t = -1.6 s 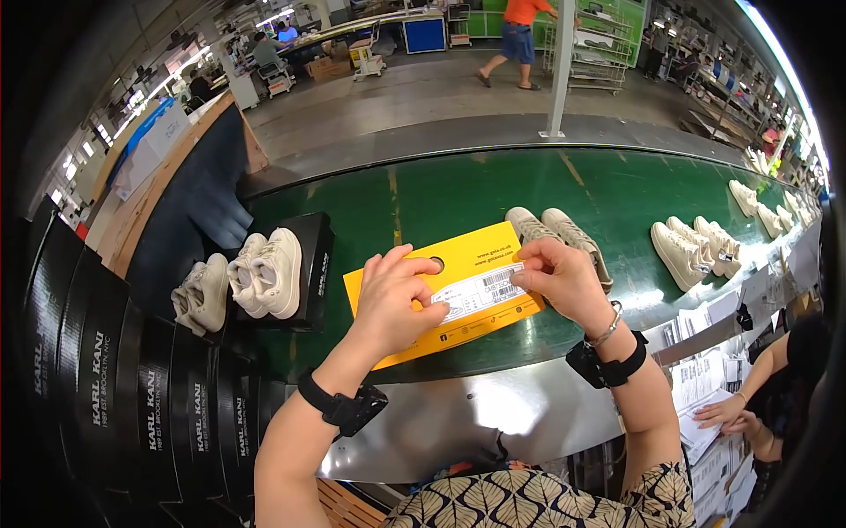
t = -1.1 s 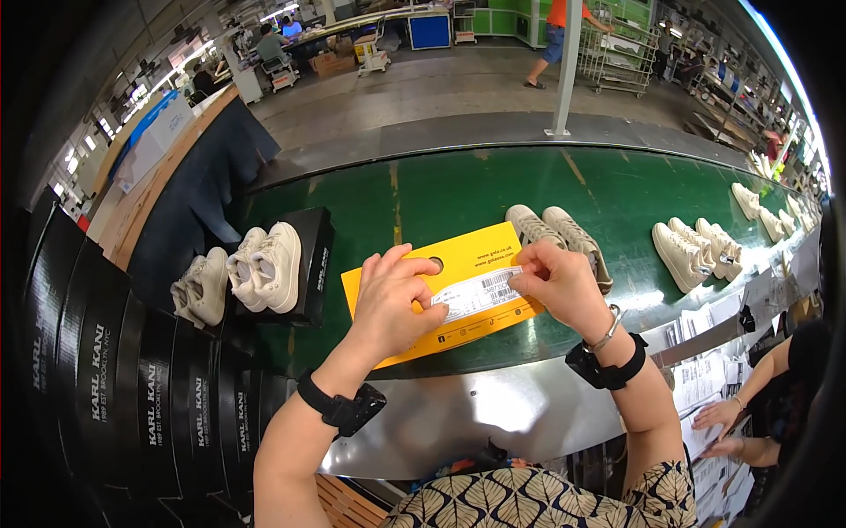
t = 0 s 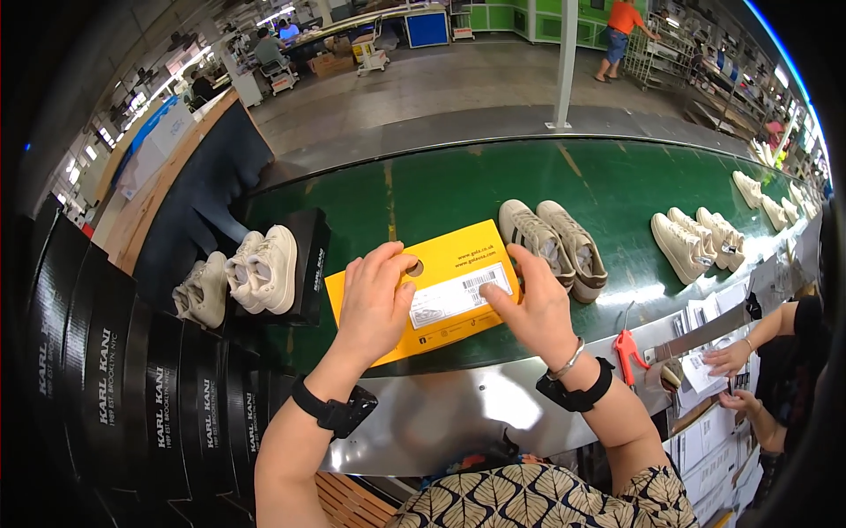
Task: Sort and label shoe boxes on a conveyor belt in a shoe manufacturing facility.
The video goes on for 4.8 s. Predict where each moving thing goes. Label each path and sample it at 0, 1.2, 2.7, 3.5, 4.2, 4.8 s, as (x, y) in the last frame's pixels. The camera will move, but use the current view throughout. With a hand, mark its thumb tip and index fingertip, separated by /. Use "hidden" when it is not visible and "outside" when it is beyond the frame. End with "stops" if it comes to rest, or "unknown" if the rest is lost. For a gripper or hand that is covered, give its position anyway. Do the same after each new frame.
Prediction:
yellow and dark grey Gola shoe box: (426, 292) (409, 311) (461, 286) (455, 275) (467, 275) (467, 275)
large white barcode label: (460, 296) (443, 315) hidden hidden hidden hidden
pair of cream sneakers with dark stripes: (553, 246) (553, 246) (553, 246) (553, 246) (557, 240) (546, 212)
red air blow gun: (627, 351) (627, 351) (590, 270) (607, 360) (587, 368) (590, 367)
left hand: (409, 288)/(412, 263) (424, 340)/(408, 274) (482, 364)/(490, 323) (488, 337)/(478, 306) (557, 286)/(530, 280) (524, 235)/(514, 241)
right hand: (497, 281)/(515, 250) (529, 334)/(545, 282) (574, 295)/(582, 300) (597, 372)/(602, 371) (579, 388)/(603, 368) (582, 388)/(605, 365)

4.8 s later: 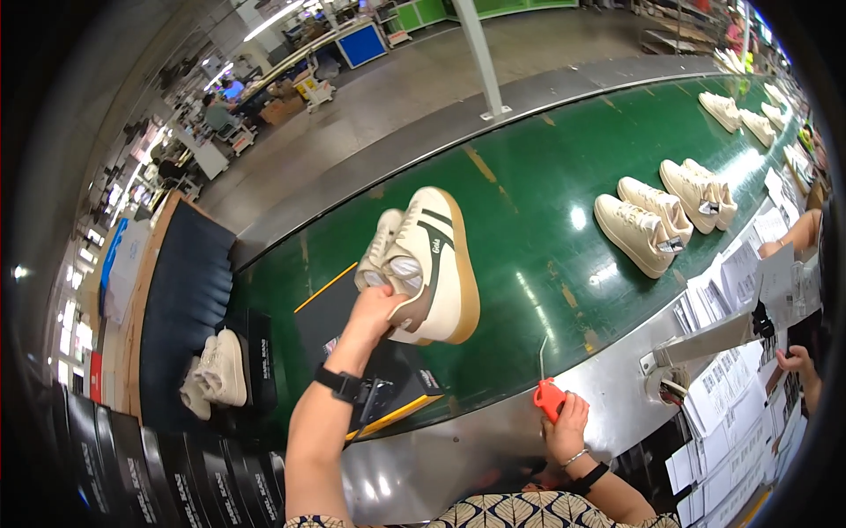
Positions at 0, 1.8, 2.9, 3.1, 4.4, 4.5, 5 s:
yellow and dark grey Gola shoe box: (364, 359) (339, 330) (301, 353) stops
large white barcode label: hidden (369, 343) (316, 376) stops
pair of cream sneakers with dark stripes: (420, 268) (265, 304) stops
red air blow gun: (549, 399) (543, 417) hidden hidden (594, 384) (599, 387) (612, 387)
black Karl Kani shoe box: hidden hidden hidden hidden (375, 268) (416, 247) (463, 335)
left hand: (410, 296)/(410, 300) (351, 355)/(351, 351) unknown
right hand: (546, 420)/(568, 392) (529, 431)/(540, 407) (568, 397)/(576, 374) (572, 401)/(578, 379) (578, 392)/(590, 375) (581, 390)/(591, 375) (605, 374)/(612, 362)

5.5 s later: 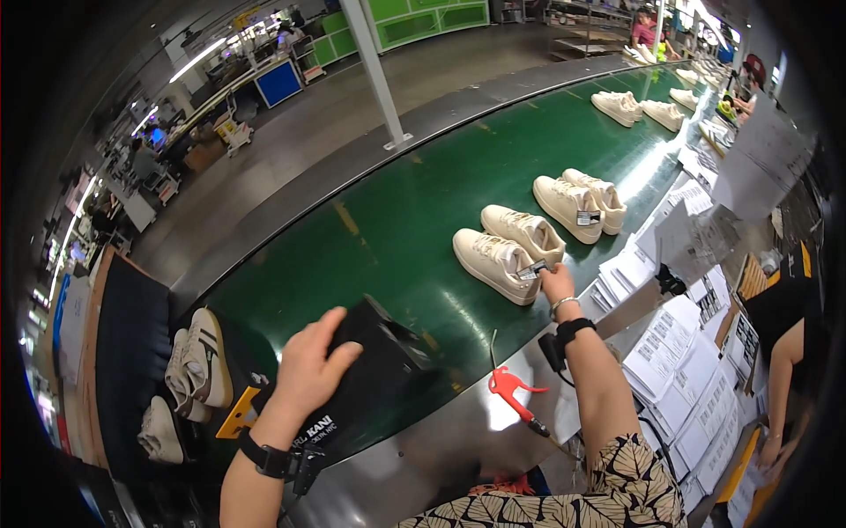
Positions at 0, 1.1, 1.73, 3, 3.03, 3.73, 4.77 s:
black Karl Kani shoe box: (354, 376) (334, 407) (336, 409) (323, 416) (323, 413) (316, 329) (299, 344)
pair of cream sneakers: (508, 252) (508, 252) (508, 252) (508, 252) (508, 252) (477, 274) (316, 314)
small black and white barcode label: (531, 271) (322, 476) (342, 459) (347, 436) (347, 432) hidden hidden
left hand: (355, 349)/(336, 310) (387, 401)/(369, 403) (383, 406)/(369, 407) (355, 407)/(327, 355) (347, 398)/(322, 353) (342, 392)/(337, 370) (366, 413)/(355, 384)
right hand: (540, 270)/(551, 266) (410, 372)/(423, 366) (414, 382)/(424, 375) (456, 392)/(454, 366) (464, 386)/(464, 364) (506, 316)/(499, 301) (366, 326)/(360, 323)

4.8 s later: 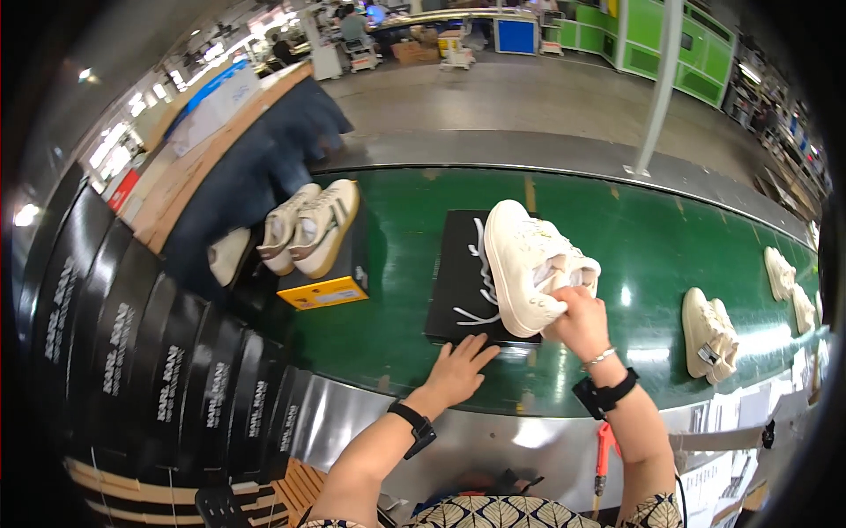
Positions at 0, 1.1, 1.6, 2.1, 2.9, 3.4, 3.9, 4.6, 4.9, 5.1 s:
red air blow gun: (605, 442) (629, 439) stops
black Karl Kani shoe box: (482, 277) (498, 309) stops
black Karl Kani shoe box: (63, 290) hidden (645, 220) (608, 330) (630, 349) (616, 363) (612, 356) (602, 349) (594, 349) (590, 351)
pair of cream sneakers: (535, 268) (512, 290) stops
small black and white barcode label: (709, 354) (709, 354) (709, 354) (709, 354) (717, 336) (705, 398) (684, 401) (679, 401) (670, 408) (668, 408)
right hand: (556, 309)/(554, 302) (594, 432)/(596, 423) (615, 429)/(614, 426) (669, 403)/(673, 401) (710, 342)/(711, 339) (695, 389)/(697, 382) (680, 391)/(690, 367) (669, 392)/(702, 365) (672, 371)/(699, 354) (672, 381)/(693, 366)

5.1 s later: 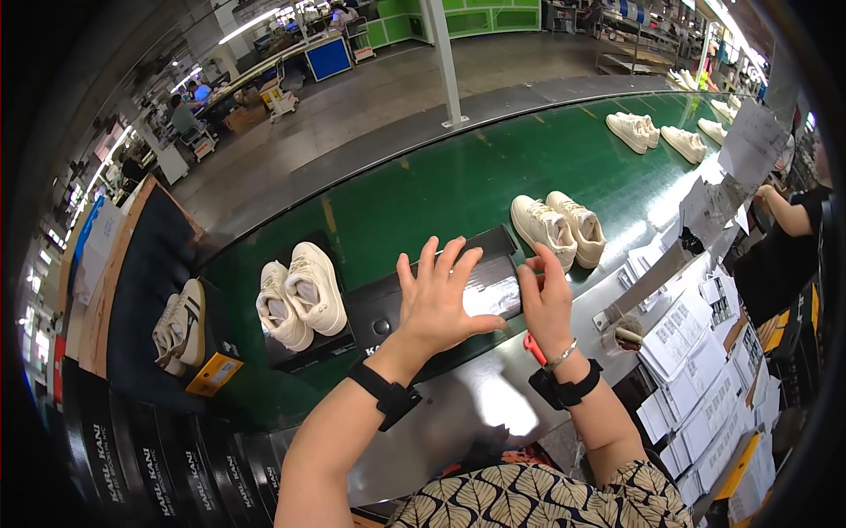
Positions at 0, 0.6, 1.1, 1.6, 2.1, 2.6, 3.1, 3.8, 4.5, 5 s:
red air blow gun: (533, 346) (540, 338) (552, 281) (564, 309) (521, 348) (521, 348) (521, 348) (532, 356) (286, 331) (426, 448)
black Karl Kani shoe box: (436, 296) (409, 282) (401, 236) (400, 256) (385, 278) stops
pair of cream sneakers: (558, 230) (558, 230) (558, 230) (558, 230) (536, 227) (520, 237) (377, 256) (377, 269) stops
small black and white barcode label: (492, 298) (464, 272) (445, 261) hidden hidden hidden hidden hidden hidden hidden
left hand: (497, 328)/(476, 253) (433, 260)/(408, 225) (406, 261)/(404, 239) (403, 361)/(392, 329) (409, 365)/(395, 330) (416, 359)/(401, 327) (398, 421)/(373, 406) (393, 447)/(367, 438) (399, 444)/(373, 435) (361, 437)/(354, 432)
right hand: (515, 273)/(533, 246) (538, 343)/(552, 320) (546, 307)/(555, 285) (554, 337)/(559, 319) (563, 277)/(561, 251) (548, 249)/(537, 237) (424, 277)/(408, 267) (548, 377)/(555, 348) (321, 343)/(330, 324) (445, 453)/(424, 439)

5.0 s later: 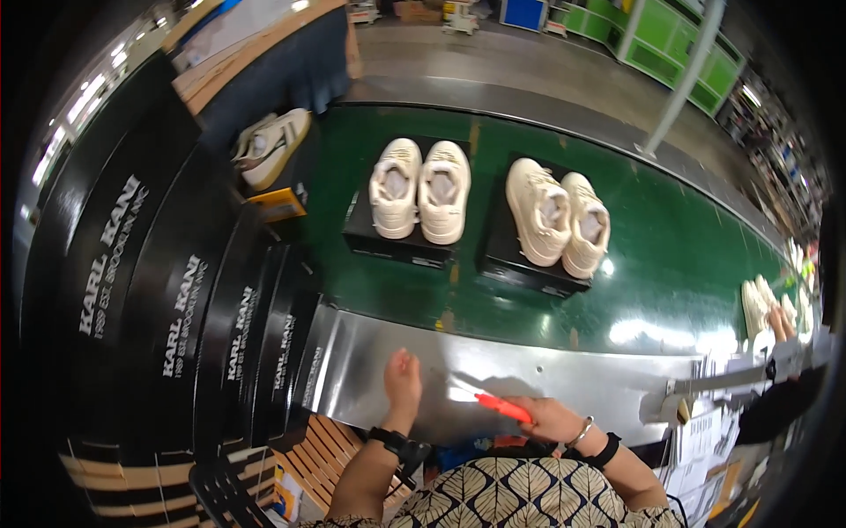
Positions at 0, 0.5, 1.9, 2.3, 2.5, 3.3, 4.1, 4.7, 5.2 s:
red air blow gun: (504, 407) (523, 421) (680, 492) (680, 516) (675, 515) (656, 512) (618, 433) (608, 391) (584, 359)
left hand: (419, 359)/(411, 350) (440, 350)/(441, 361) (490, 318)/(485, 308) (496, 349)/(487, 333) (495, 348)/(488, 330) (485, 349)/(484, 328) (517, 354)/(513, 348) (506, 391)/(505, 394) (420, 494)/(416, 492)
right hand: (518, 421)/(506, 398) (530, 434)/(530, 417) (701, 480)/(689, 470) (701, 521)/(686, 508) (694, 526)/(680, 508) outside/(664, 511) (618, 449)/(617, 435) (596, 405)/(602, 393) (579, 377)/(586, 348)

